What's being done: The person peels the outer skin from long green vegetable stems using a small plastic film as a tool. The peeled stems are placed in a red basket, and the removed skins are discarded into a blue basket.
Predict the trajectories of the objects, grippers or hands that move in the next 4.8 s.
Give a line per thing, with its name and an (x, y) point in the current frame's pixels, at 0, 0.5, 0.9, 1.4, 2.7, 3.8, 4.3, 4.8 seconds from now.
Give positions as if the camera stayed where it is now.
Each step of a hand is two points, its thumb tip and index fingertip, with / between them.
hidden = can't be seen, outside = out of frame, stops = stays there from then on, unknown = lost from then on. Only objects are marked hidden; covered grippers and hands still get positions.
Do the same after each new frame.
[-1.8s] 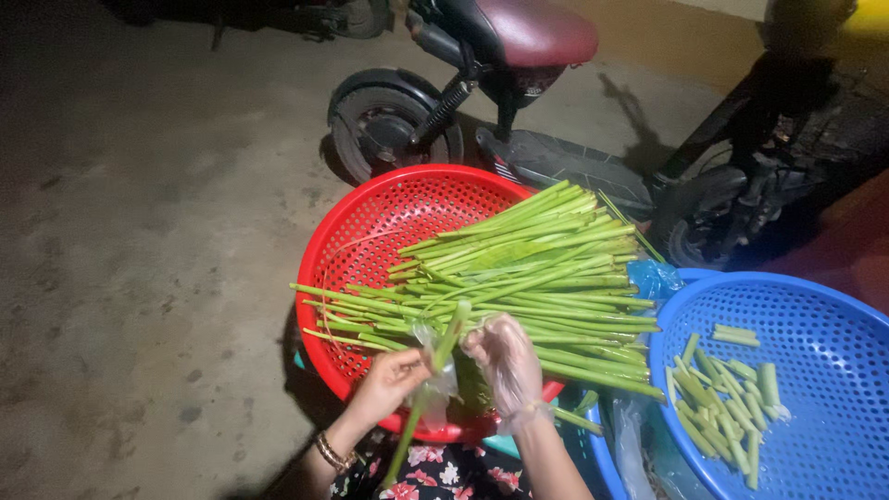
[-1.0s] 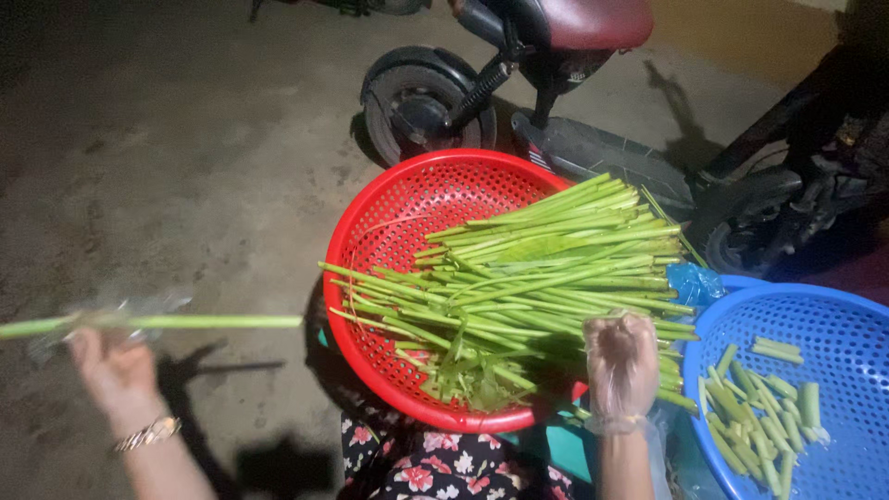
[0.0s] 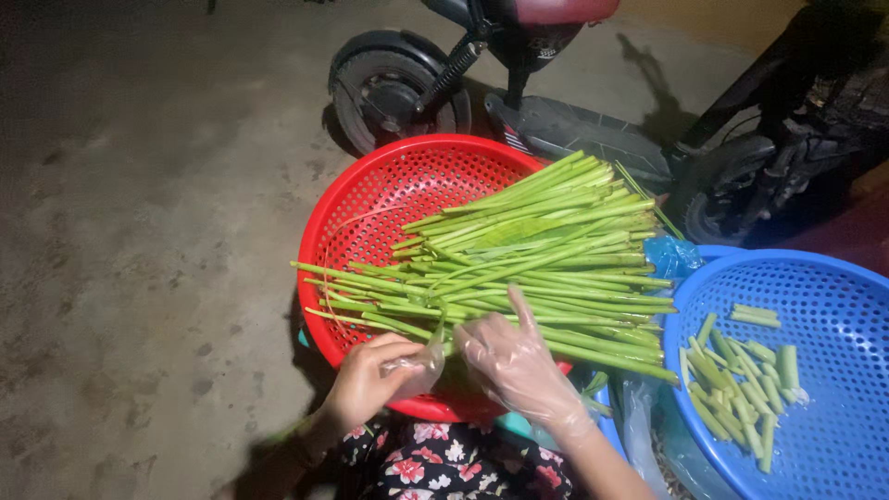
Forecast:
long green vegetable stem: (442, 354) (467, 340) (498, 346) (520, 382) (416, 313) (331, 318) (436, 369) (483, 376)
clear plastic film: (424, 365) (455, 356) (488, 360) (523, 371) (419, 313) (341, 317) (443, 369) (473, 382)
left hand: (414, 369)/(420, 352) (437, 364)/(443, 340) (467, 363)/(476, 343) (507, 362)/(516, 343) (410, 320)/(414, 307) (324, 331)/(332, 316) (437, 361)/(447, 353) (466, 390)/(471, 376)
right hand: (471, 358)/(455, 329) (483, 347)/(477, 325) (537, 341)/(531, 320) (771, 379)/(804, 364) (482, 362)/(478, 356) (515, 387)/(516, 340) (604, 385)/(609, 359) (512, 381)/(509, 361)

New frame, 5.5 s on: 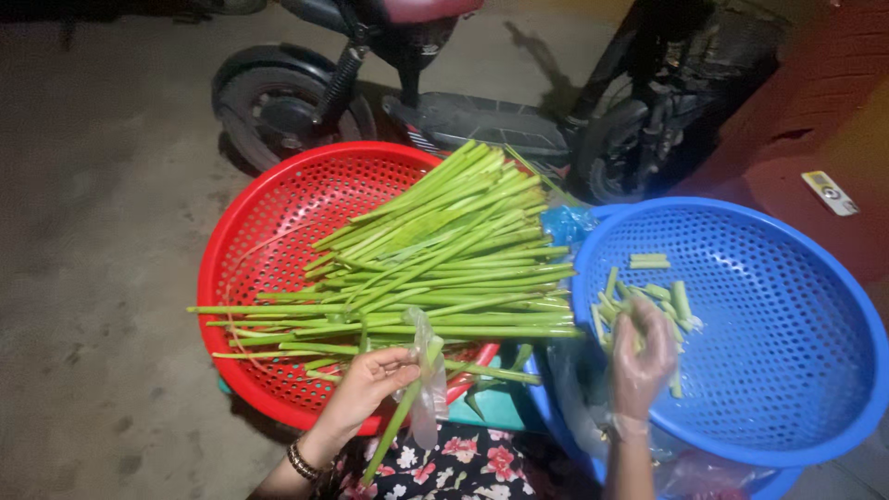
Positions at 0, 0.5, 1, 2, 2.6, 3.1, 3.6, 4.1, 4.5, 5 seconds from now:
long green vegetable stem: (404, 406) (418, 404) (463, 380) (455, 364) (429, 367) (391, 361) (412, 373) (339, 325) (198, 329) (334, 330)
clear plastic film: (428, 375) (438, 380) (405, 398) (392, 399) (386, 416) (360, 410) (381, 419) (344, 383) (242, 374) (320, 392)
short peeled stem piece: hidden hidden hidden hidden (480, 352) (547, 311) (614, 271) stops
left hand: (414, 373)/(424, 360) (426, 368)/(439, 366) (382, 395)/(399, 398) (390, 395)/(396, 378) (381, 406)/(386, 395) (348, 401)/(359, 388) (371, 414)/(385, 410) (325, 374)/(345, 365) (215, 372)/(229, 360) (307, 384)/(319, 372)
right hand: (610, 316)/(615, 301) (466, 350)/(466, 346) (529, 316)/(521, 315) (505, 358)/(499, 334) (490, 338)/(478, 331) (605, 310)/(604, 297) (452, 357)/(448, 337) (402, 348)/(405, 346) (395, 360)/(399, 352) (424, 346)/(421, 318)

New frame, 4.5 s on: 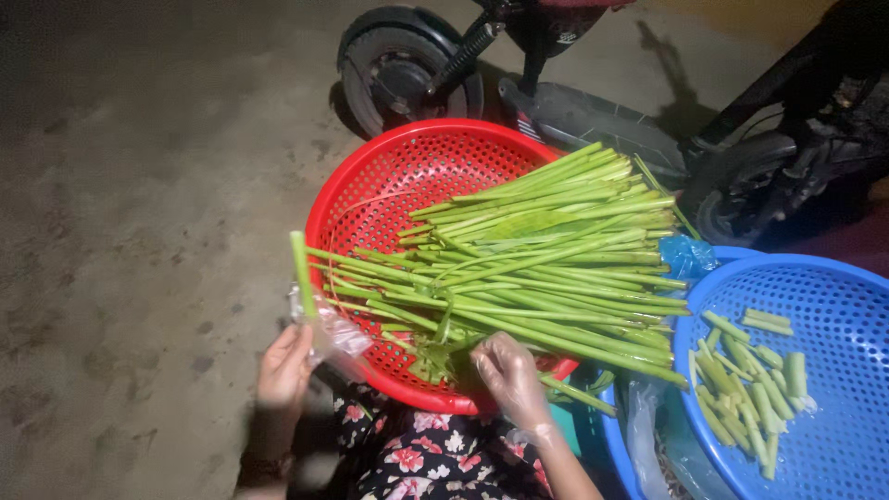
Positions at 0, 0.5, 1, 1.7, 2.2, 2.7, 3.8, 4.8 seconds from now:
long green vegetable stem: (303, 278) (421, 311) (456, 358) (500, 379) (513, 387) (501, 356) (464, 374) (634, 386)
clear plastic film: (331, 331) (395, 368) (432, 393) (483, 414) (494, 421) (487, 410) (452, 393) (471, 386)
short peeled stem piece: hidden hidden hidden (664, 376) (733, 327) stops
left hand: (309, 322)/(322, 314) (386, 357)/(398, 348) (429, 377)/(434, 366) (471, 400)/(482, 381) (485, 406)/(495, 392) (475, 390)/(485, 381) (451, 381)/(462, 369) (459, 383)/(473, 374)
right hand: (476, 359)/(481, 353) (512, 356)/(516, 326) (477, 359)/(475, 342) (711, 388)/(704, 366) (596, 405)/(588, 383) (519, 394)/(531, 396) (486, 390)/(478, 366) (659, 393)/(645, 380)

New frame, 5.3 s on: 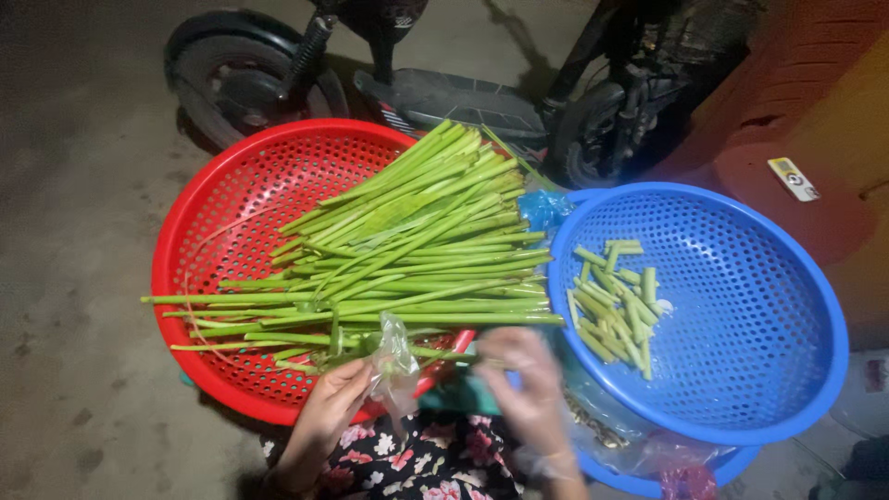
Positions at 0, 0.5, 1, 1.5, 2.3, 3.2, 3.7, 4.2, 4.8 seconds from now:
long green vegetable stem: hidden hidden hidden (399, 189) (404, 184) (396, 323) (406, 332) (386, 350) (244, 355)
clear plastic film: (393, 364) (337, 344) (198, 312) (350, 215) (336, 204) (389, 330) (398, 332) (373, 351) (249, 343)
left hand: (371, 367)/(394, 355) (317, 358)/(341, 344) (197, 334)/(200, 313) (341, 209)/(341, 212) (337, 205)/(339, 197) (377, 339)/(383, 314) (386, 348)/(395, 326) (370, 366)/(369, 349) (233, 366)/(232, 340)
right hand: (487, 364)/(487, 348) (352, 379)/(362, 363) (365, 372)/(366, 348) (418, 375)/(417, 367) (456, 358)/(456, 349) (421, 319)/(414, 313) (452, 340)/(443, 324) (416, 348)/(413, 340) (357, 325)/(354, 323)

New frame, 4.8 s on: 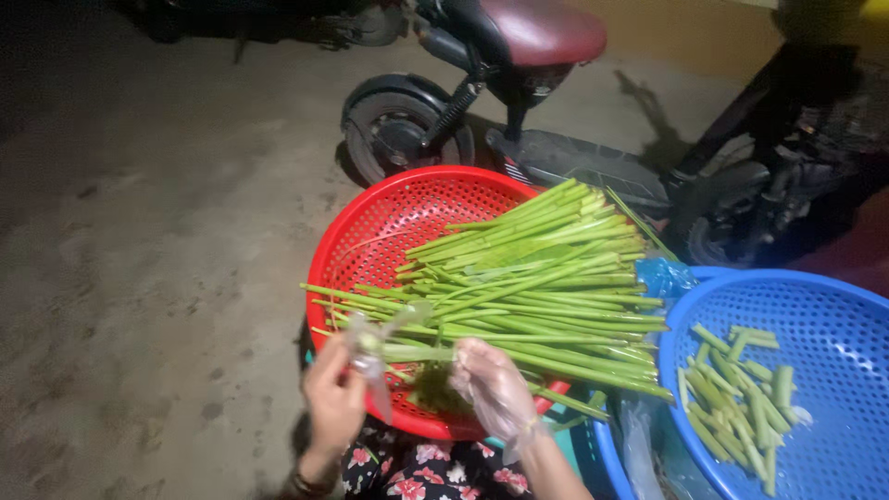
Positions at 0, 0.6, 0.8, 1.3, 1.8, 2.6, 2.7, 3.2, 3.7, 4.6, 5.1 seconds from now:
long green vegetable stem: (372, 356) (165, 317) (82, 310) (423, 356) (444, 378) (321, 316) (286, 316) (241, 329) (429, 369) (409, 358) (322, 341)
clear plastic film: (375, 347) (74, 303) (17, 291) (411, 354) (426, 355) (247, 303) (197, 304) (168, 314) (418, 356) (396, 334) (278, 319)
left hand: (358, 363)/(364, 341) (35, 303)/(37, 287) (20, 300)/(25, 293) (397, 364)/(407, 352) (410, 361)/(424, 350) (249, 301)/(252, 281) (194, 301)/(194, 282) (174, 314)/(180, 297) (401, 372)/(405, 357) (379, 350)/(387, 335) (262, 337)/(268, 322)
right hand: (463, 356)/(460, 353) (576, 334)/(574, 336) (623, 327)/(620, 322) (468, 354)/(462, 347) (464, 354)/(455, 350) (531, 339)/(527, 333) (567, 336)/(562, 327) (628, 331)/(624, 322) (459, 378)/(455, 362) (436, 343)/(429, 337) (456, 334)/(449, 328)

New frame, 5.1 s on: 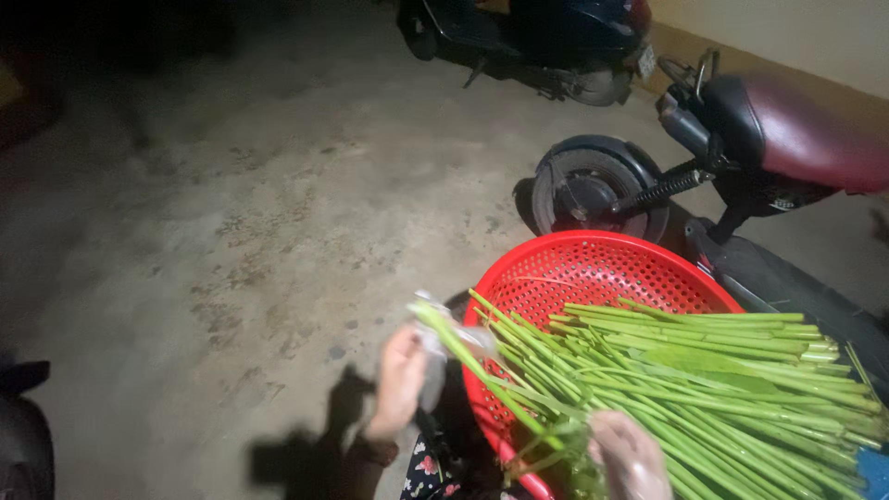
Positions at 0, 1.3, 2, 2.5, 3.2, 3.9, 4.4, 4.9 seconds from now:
long green vegetable stem: (483, 372) (526, 388) (477, 371) (266, 333) (503, 434) (582, 441) (559, 463) (534, 439)
clear plastic film: (451, 331) (517, 379) (441, 341) (220, 321) (522, 411) (575, 430) (571, 425) (507, 395)
left hand: (433, 339)/(443, 329) (505, 390)/(510, 382) (430, 331)/(437, 313) (204, 327)/(200, 313) (501, 410)/(522, 393) (559, 435)/(571, 428) (554, 438)/(560, 424) (501, 388)/(512, 380)
right hand: (596, 430)/(588, 419) (572, 416)/(566, 409) (614, 438)/(608, 442) (730, 472)/(723, 467) (609, 469)/(618, 465) (604, 449)/(601, 436) (605, 443)/(601, 432) (589, 450)/(588, 445)

